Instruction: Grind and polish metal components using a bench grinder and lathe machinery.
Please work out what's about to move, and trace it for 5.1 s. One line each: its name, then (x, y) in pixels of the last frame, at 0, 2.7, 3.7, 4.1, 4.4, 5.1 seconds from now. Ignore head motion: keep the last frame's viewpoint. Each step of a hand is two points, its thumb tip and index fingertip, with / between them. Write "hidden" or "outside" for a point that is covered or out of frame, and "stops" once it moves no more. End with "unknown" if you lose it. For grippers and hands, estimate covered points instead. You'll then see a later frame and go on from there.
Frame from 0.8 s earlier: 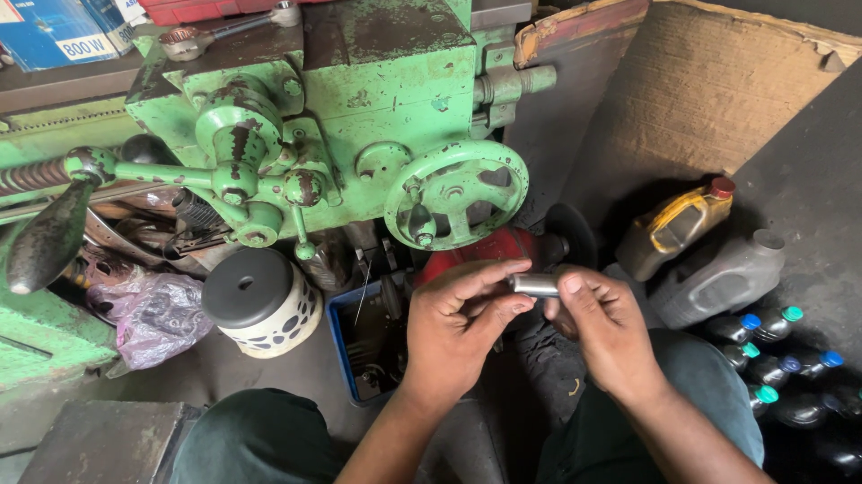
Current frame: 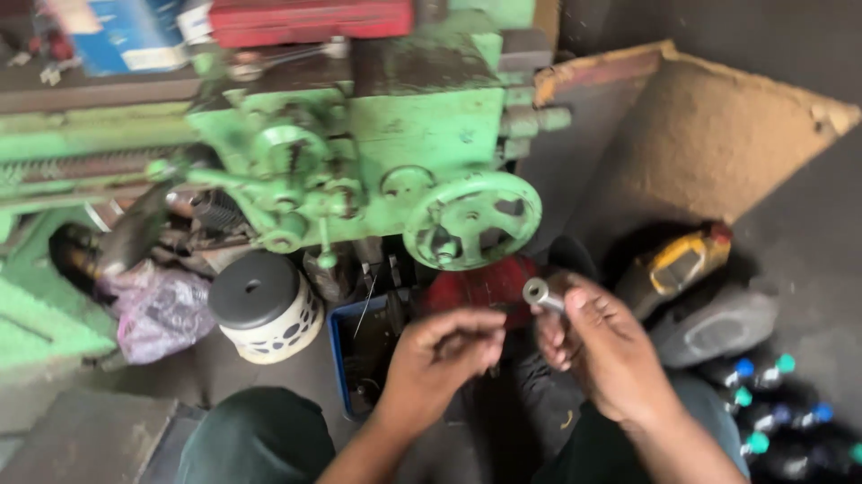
short shiny steel pin: (544, 296) (229, 44) hidden hidden hidden hidden
left hand: (485, 338)/(494, 318) (398, 456)/(397, 451) (362, 379)/(362, 378) (362, 383)/(360, 387) stops
right hand: (579, 293)/(550, 313) (274, 65)/(250, 1) (472, 423)/(454, 389) (473, 402)/(450, 370) (472, 408)/(457, 381) (469, 407)/(454, 383)

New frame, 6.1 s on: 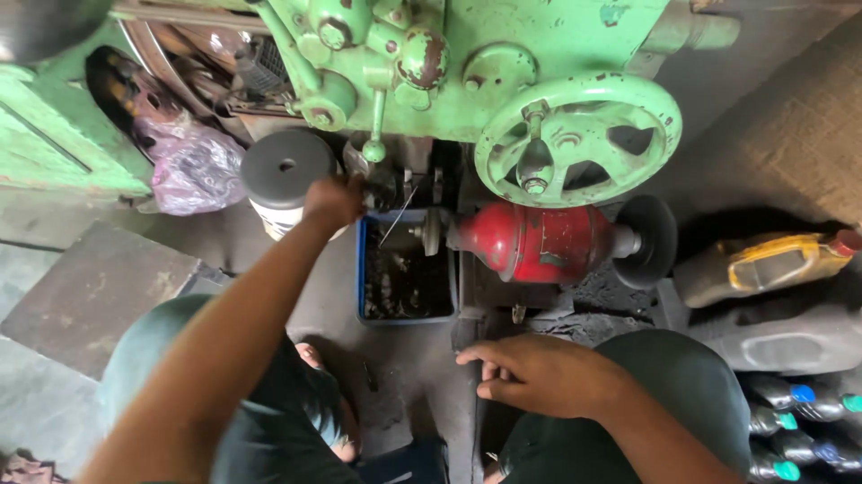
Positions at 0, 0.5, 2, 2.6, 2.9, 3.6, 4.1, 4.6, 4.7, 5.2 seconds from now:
crankshaft half (steel disc with shaft): (376, 192) (389, 238) (417, 242) (613, 286) (811, 348) (802, 333) (715, 328) (689, 321) stops
left hand: (364, 195)/(356, 190) (334, 233)/(361, 254) (348, 248)/(348, 243) (613, 301)/(555, 308) (774, 316)/(747, 338) (759, 341)/(747, 349) (680, 324)/(669, 330) (663, 308)/(659, 314) (666, 303)/(663, 311) (671, 297)/(664, 306)
right hand: (482, 394)/(464, 361) (403, 277)/(412, 237) (424, 264)/(416, 263) (607, 311)/(602, 301) (809, 378)/(828, 363) (796, 356)/(818, 358) (720, 337)/(734, 343) (694, 329)/(694, 340) (691, 328)/(688, 338) (690, 324)/(681, 334)

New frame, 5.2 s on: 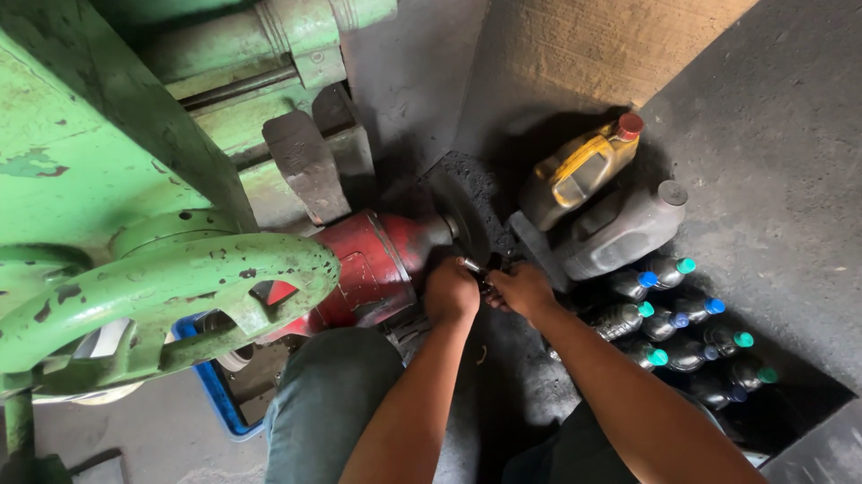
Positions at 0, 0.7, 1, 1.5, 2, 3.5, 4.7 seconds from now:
crankshaft half (steel disc with shaft): (486, 273) (491, 275) (508, 266) (500, 260) (500, 257) (506, 261) (498, 238)
left hand: (460, 260)/(462, 268) (467, 265)/(469, 273) (476, 270)/(475, 278) (479, 279)/(485, 290) (474, 274)/(481, 287) (475, 270)/(479, 285) (463, 253)/(469, 264)
right hand: (491, 275)/(490, 287) (496, 280)/(498, 293) (510, 279)/(524, 281) (508, 276)/(520, 267) (505, 275)/(517, 266) (508, 274)/(522, 267) (498, 255)/(512, 247)

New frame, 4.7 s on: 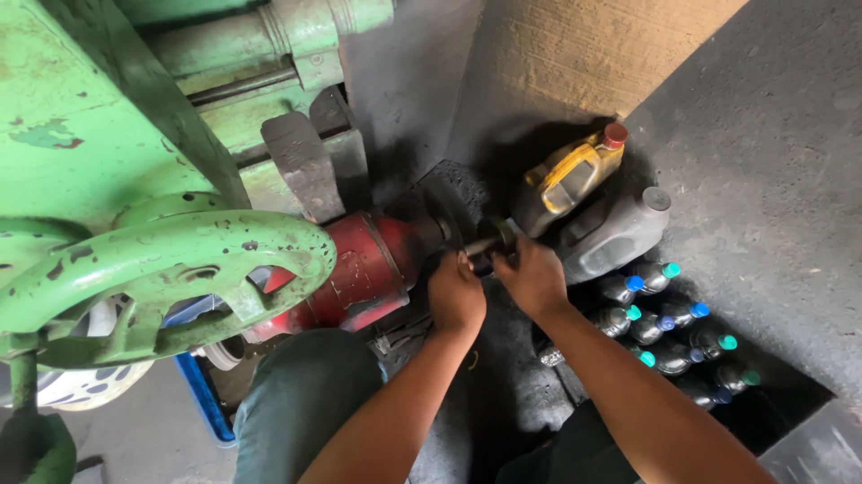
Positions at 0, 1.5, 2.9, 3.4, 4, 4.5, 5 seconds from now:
crankshaft half (steel disc with shaft): (496, 239) (498, 226) (499, 227) (510, 230) (500, 272) (501, 269) (508, 265)
left hand: (462, 253)/(467, 265) (467, 241)/(467, 247) (467, 242)/(469, 253) (479, 245)/(480, 253) (474, 269)/(471, 282) (476, 257)/(468, 278) (479, 249)/(481, 279)
right hand: (495, 256)/(509, 249) (502, 244)/(520, 238) (501, 243)/(519, 237) (514, 245)/(533, 238) (506, 269)/(525, 286) (506, 269)/(516, 285) (507, 285)/(511, 277)

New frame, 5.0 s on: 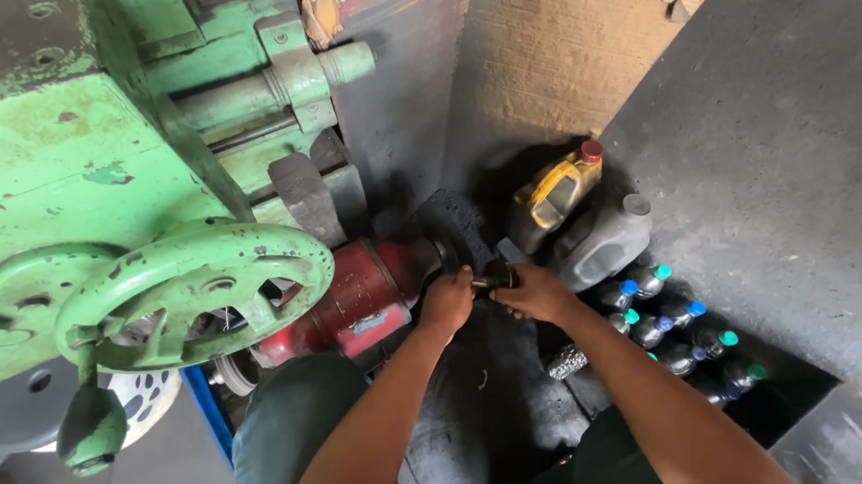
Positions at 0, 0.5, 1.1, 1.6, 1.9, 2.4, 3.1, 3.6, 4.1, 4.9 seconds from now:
crankshaft half (steel disc with shaft): (493, 280) (497, 284) (478, 292) (478, 295) (484, 296) (480, 284) (481, 276) (487, 268) (473, 262) (474, 250)
left hand: (466, 267)/(471, 295) (466, 279)/(472, 304) (455, 277)/(456, 281) (455, 282)/(457, 286) (459, 287)/(460, 290) (461, 298)/(465, 310) (458, 287)/(464, 300) (460, 278)/(461, 289) (448, 274)/(450, 281) (446, 262)/(447, 269)
right hand: (493, 298)/(497, 291) (499, 294)/(499, 282) (481, 290)/(482, 303) (482, 293)/(483, 306) (486, 295)/(493, 307) (485, 297)/(492, 275) (486, 291)/(495, 266) (490, 284)/(503, 259) (477, 279)/(489, 250) (478, 264)/(500, 237)

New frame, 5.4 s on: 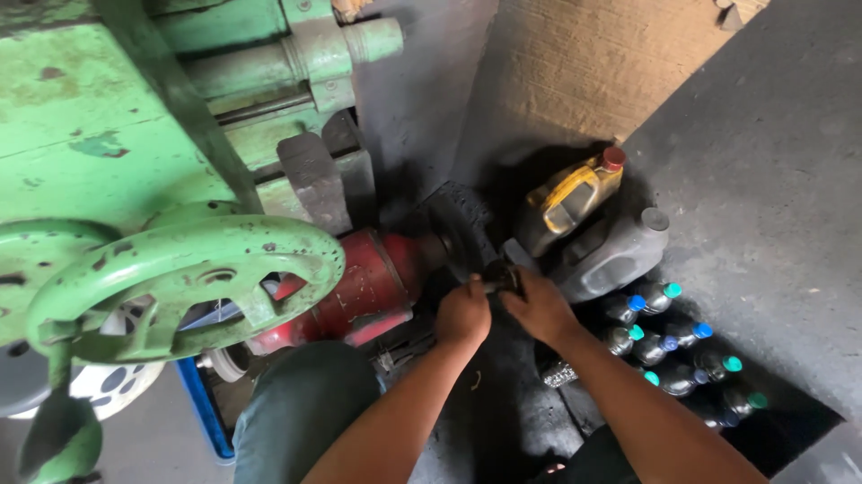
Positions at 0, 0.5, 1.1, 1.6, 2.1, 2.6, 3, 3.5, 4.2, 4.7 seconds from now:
crankshaft half (steel disc with shaft): (500, 280) (495, 284) (493, 294) (493, 288) (497, 263) (519, 239) (509, 247) (504, 275) (500, 286) (503, 279)
left hand: (479, 277)/(482, 298) (462, 278)/(469, 296) (460, 285)/(465, 305) (460, 279)/(466, 303) (465, 255)/(473, 276) (536, 256)/(510, 260) (499, 239)/(504, 259) (470, 268)/(473, 289) (466, 273)/(469, 297) (467, 268)/(473, 289)
right hand: (505, 297)/(508, 277) (493, 302)/(497, 274) (492, 310)/(498, 298) (492, 304)/(499, 290) (495, 276)/(501, 248) (514, 262)/(510, 233) (507, 276)/(514, 248) (501, 293)/(509, 283) (498, 299)/(505, 304) (498, 293)/(507, 298)

